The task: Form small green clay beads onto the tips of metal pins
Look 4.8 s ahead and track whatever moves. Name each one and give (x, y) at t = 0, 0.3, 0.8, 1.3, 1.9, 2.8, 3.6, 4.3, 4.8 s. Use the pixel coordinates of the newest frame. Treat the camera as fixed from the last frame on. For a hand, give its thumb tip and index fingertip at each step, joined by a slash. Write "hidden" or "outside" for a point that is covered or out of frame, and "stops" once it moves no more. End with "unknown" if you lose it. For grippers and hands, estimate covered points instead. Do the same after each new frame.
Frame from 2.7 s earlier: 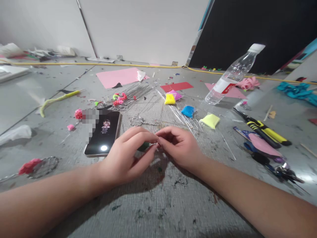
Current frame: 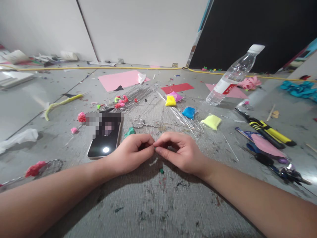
small green clay bead: (162, 171) (162, 171) (162, 171) (162, 171) (162, 171) (161, 172) (160, 147) (157, 144) (157, 141)
left hand: (155, 147)/(148, 155) (153, 149)/(145, 155) (152, 154)/(143, 158) (152, 142)/(148, 150) (154, 144)/(148, 152) (156, 173)/(166, 172) (164, 153)/(158, 150) (157, 149)/(159, 143) (158, 145)/(160, 142)
right hand: (155, 149)/(154, 151) (153, 152)/(152, 151) (152, 156)/(157, 152) (152, 148)/(160, 146) (156, 140)/(156, 144) (157, 136)/(158, 139) (171, 128)/(166, 144) (159, 145)/(155, 160) (160, 142)/(161, 158)

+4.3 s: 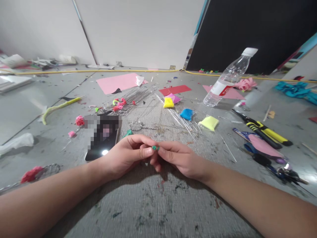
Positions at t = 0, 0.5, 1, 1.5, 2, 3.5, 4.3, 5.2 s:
small green clay bead: (155, 148) (154, 145) (154, 144) (153, 142) (154, 145) (156, 146) stops
left hand: (155, 152)/(156, 147) (156, 148)/(157, 145) (156, 147)/(156, 144) (154, 145)/(154, 142) (156, 148)/(154, 144) stops
right hand: (157, 149)/(153, 163) (158, 145)/(159, 161) (159, 143)/(163, 159) (156, 149)/(161, 163) (156, 149)/(161, 162) (155, 149)/(166, 162) (155, 151)/(162, 163) (152, 154)/(162, 161)

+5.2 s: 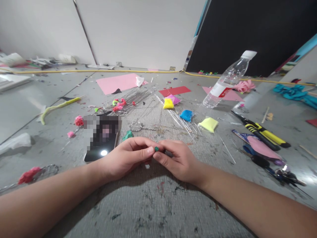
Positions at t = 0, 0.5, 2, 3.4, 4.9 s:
large green clay lump: (128, 136) (128, 136) (128, 136) hidden (149, 144)
small green clay bead: (157, 149) (156, 150) (156, 152) (152, 155) (155, 164)
left hand: (155, 150)/(160, 151) (156, 151)/(161, 153) (158, 155)/(164, 152) (140, 135)/(143, 139) (149, 149)/(155, 145)
right hand: (152, 155)/(162, 162) (155, 154)/(165, 164) (155, 155)/(162, 163) (151, 159)/(151, 159) (157, 144)/(156, 147)

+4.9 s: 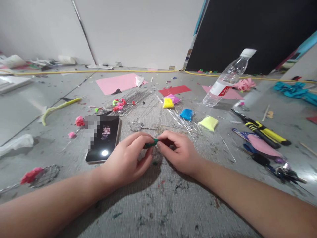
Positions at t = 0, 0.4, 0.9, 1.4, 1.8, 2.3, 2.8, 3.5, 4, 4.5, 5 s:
large green clay lump: (149, 143) (143, 147) (148, 140) (146, 135) stops
left hand: (149, 148)/(155, 144) (147, 146)/(151, 146) (138, 141)/(149, 136) (147, 148)/(152, 144) (149, 150)/(153, 151) (150, 145)/(151, 151) (151, 149)/(155, 154) (155, 150)/(153, 155) (155, 149)/(153, 157) (153, 151)/(152, 157) (153, 152)/(150, 158)
right hand: (158, 144)/(156, 147) (160, 138)/(160, 142) (156, 142)/(156, 147) (158, 138)/(157, 148) (153, 143)/(158, 150) (161, 140)/(153, 139) (160, 137)/(158, 142) (153, 152)/(155, 154) (153, 151)/(154, 153) stops

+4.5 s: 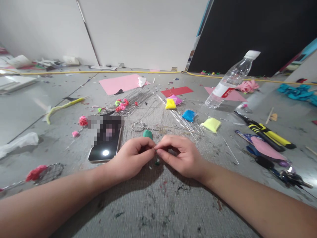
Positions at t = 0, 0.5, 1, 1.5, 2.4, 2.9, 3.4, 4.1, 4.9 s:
small green clay bead: (157, 163) (157, 163) (157, 163) (157, 163) (158, 163) (158, 163) (160, 148) (158, 150) (159, 153)
left hand: (156, 151)/(155, 157) (156, 152)/(153, 158) (157, 156)/(150, 161) (159, 152)/(156, 156) (155, 166)/(160, 164) (157, 165)/(161, 167) (162, 155)/(161, 150) (163, 156)/(159, 150) (164, 162)/(156, 154)
right hand: (158, 151)/(155, 154) (156, 153)/(155, 155) (155, 156)/(156, 155) (164, 144)/(160, 145) (162, 140)/(160, 141) (164, 137)/(164, 138) (168, 134)/(166, 135) (165, 153)/(166, 160) (164, 156)/(167, 167)

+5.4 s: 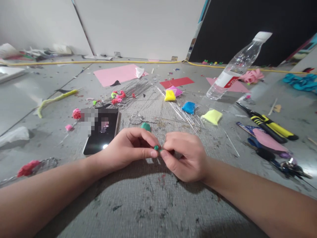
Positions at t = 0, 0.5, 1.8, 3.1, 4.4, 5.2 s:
small green clay bead: (156, 148) (157, 149) (157, 148) (160, 149) (159, 153) (157, 138)
left hand: (160, 157)/(156, 149) (160, 158)/(154, 150) (161, 158)/(157, 151) (162, 154)/(162, 153) (160, 159)/(166, 156) (162, 144)/(163, 143)
right hand: (162, 152)/(169, 163) (162, 152)/(169, 164) (160, 151)/(170, 162) (158, 153)/(173, 163) (169, 133)/(169, 141) (151, 132)/(147, 130)

